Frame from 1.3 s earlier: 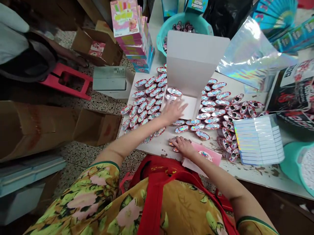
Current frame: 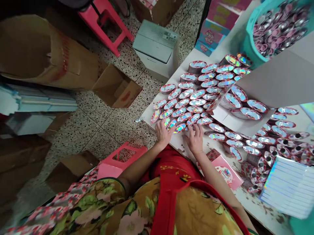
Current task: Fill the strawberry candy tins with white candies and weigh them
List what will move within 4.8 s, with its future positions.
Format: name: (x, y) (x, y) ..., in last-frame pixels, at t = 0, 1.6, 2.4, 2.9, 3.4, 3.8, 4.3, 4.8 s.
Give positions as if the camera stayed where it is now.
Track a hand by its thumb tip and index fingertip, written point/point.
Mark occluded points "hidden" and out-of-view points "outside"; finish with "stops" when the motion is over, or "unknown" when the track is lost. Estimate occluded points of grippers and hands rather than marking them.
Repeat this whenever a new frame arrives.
pink strawberry display box: (245, 108) (245, 108) (245, 108) (245, 108) (245, 104) (244, 108) (237, 107) (237, 115)
bunch of oval strawberry tins: (166, 123) (222, 113) (220, 112) (222, 111) (225, 112) (222, 114) (219, 114) hidden
bunch of oval strawberry tins: (192, 123) (272, 141) (244, 119) (242, 120) (246, 119) (243, 123) (238, 122) hidden
left hand: (173, 126)/(165, 119) (225, 119)/(244, 113) (213, 113)/(233, 109) (225, 126)/(248, 111) (237, 93)/(233, 80) (235, 97)/(231, 83) (225, 92)/(228, 82) (235, 106)/(243, 100)
right hand: (185, 134)/(188, 124) (255, 142)/(281, 126) (236, 126)/(246, 114) (240, 121)/(264, 108) (284, 114)/(274, 98) (266, 120)/(273, 112) (262, 116)/(267, 107) (261, 119)/(258, 102)

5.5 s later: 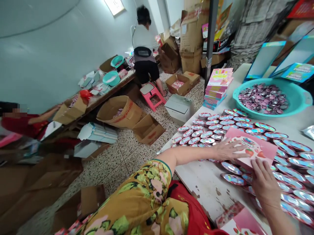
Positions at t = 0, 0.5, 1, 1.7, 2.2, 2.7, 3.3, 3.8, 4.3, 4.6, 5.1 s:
pink strawberry display box: (248, 150) (244, 151) (238, 145) (240, 147) (243, 148) (245, 148) (243, 147) (242, 145) (243, 146) stops
left hand: (234, 159)/(248, 155) (236, 164)/(256, 165) (236, 160)/(251, 158) (214, 147)/(211, 146) (218, 148)/(213, 145) (219, 148)/(214, 145) (216, 151)/(216, 146) (216, 146)/(209, 144) (218, 148)/(217, 143) (218, 145)/(215, 142) (217, 147)/(212, 145)
right hand: (250, 176)/(254, 162) (261, 183)/(273, 174) (247, 172)/(254, 164) (248, 171)/(251, 164) (249, 170)/(253, 164) (251, 170)/(255, 166) (249, 169)/(253, 164) (245, 169)/(252, 163) (247, 169)/(252, 162) (248, 169)/(252, 163) (248, 166)/(256, 163)

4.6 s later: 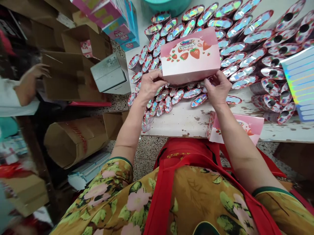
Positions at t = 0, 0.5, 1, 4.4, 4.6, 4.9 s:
pink strawberry display box: (190, 57) (192, 57) (189, 56) hidden hidden (274, 127)
pink strawberry display box: hidden hidden hidden outside outside (117, 202)
left hand: (168, 82)/(162, 82) (171, 85)/(166, 87) (192, 83)/(196, 64) outside outside outside

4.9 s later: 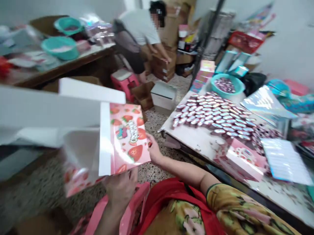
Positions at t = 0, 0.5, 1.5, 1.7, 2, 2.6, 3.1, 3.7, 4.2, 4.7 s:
pink strawberry display box: (108, 144) (223, 68) (218, 104) stops
open strawberry display boxes: (86, 91) (245, 95) (249, 106) stops
bunch of oval strawberry tins: hidden hidden (193, 101) (193, 101) (187, 108) (217, 98) (214, 99) stops
bunch of oval strawberry tins: hidden hidden (201, 116) (201, 116) (201, 117) (199, 123) (228, 101) (223, 104) stops
bunch of oval strawberry tins: hidden hidden hidden hidden hidden hidden hidden (202, 104) (200, 112) (202, 115)
left hand: (128, 166)/(131, 170) (269, 90)/(262, 87) (197, 116)/(198, 109) (184, 120)/(184, 109) (183, 117)/(184, 111) (216, 99)/(223, 93) (221, 110)/(220, 109) (195, 107)/(193, 101) (191, 111)/(191, 105) (192, 112)/(192, 106)
right hand: (137, 147)/(142, 135) (249, 111)/(255, 109) (245, 118)/(255, 121) unknown

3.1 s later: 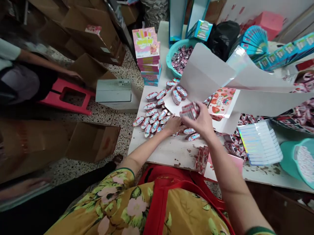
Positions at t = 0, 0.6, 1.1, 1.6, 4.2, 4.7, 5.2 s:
pink strawberry display box: (186, 98) (186, 98) (186, 98) (186, 98) (146, 145) (149, 160) (149, 160)
bunch of oval strawberry tins: (179, 95) (179, 95) (179, 95) (179, 95) (140, 144) (140, 151) (140, 151)
bunch of oval strawberry tins: (189, 111) (189, 103) (189, 103) (189, 103) (154, 142) (155, 153) (155, 153)
bunch of oval strawberry tins: hidden (141, 124) (140, 126) (144, 125) (138, 161) (168, 188) hidden
bunch of oval strawberry tins: hidden (149, 137) (156, 140) (159, 145) (150, 158) (177, 182) hidden
left hand: (185, 123)/(184, 119) (150, 129)/(144, 118) (148, 133)/(146, 122) (151, 132)/(148, 122) (131, 149)/(129, 142) (210, 184)/(211, 177) (284, 164)/(279, 151)
right hand: (184, 118)/(194, 104) (148, 140)/(158, 126) (157, 141)/(159, 130) (159, 148)/(160, 138) (154, 153)/(160, 141) (218, 206)/(212, 197) (297, 190)/(289, 184)

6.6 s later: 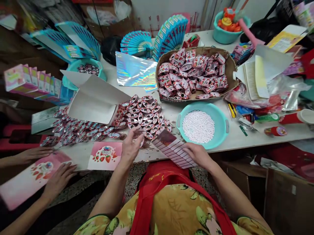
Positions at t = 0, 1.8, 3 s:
holographic sticker sheets: (174, 149) (202, 68) (202, 68)
oval strawberry tin: (168, 125) (174, 129) (169, 128)
left hand: (145, 135)/(142, 129) (179, 133)/(174, 131) (166, 129)/(160, 131)
right hand: (183, 148)/(183, 151) (225, 90)/(231, 82) (179, 150)/(180, 149)

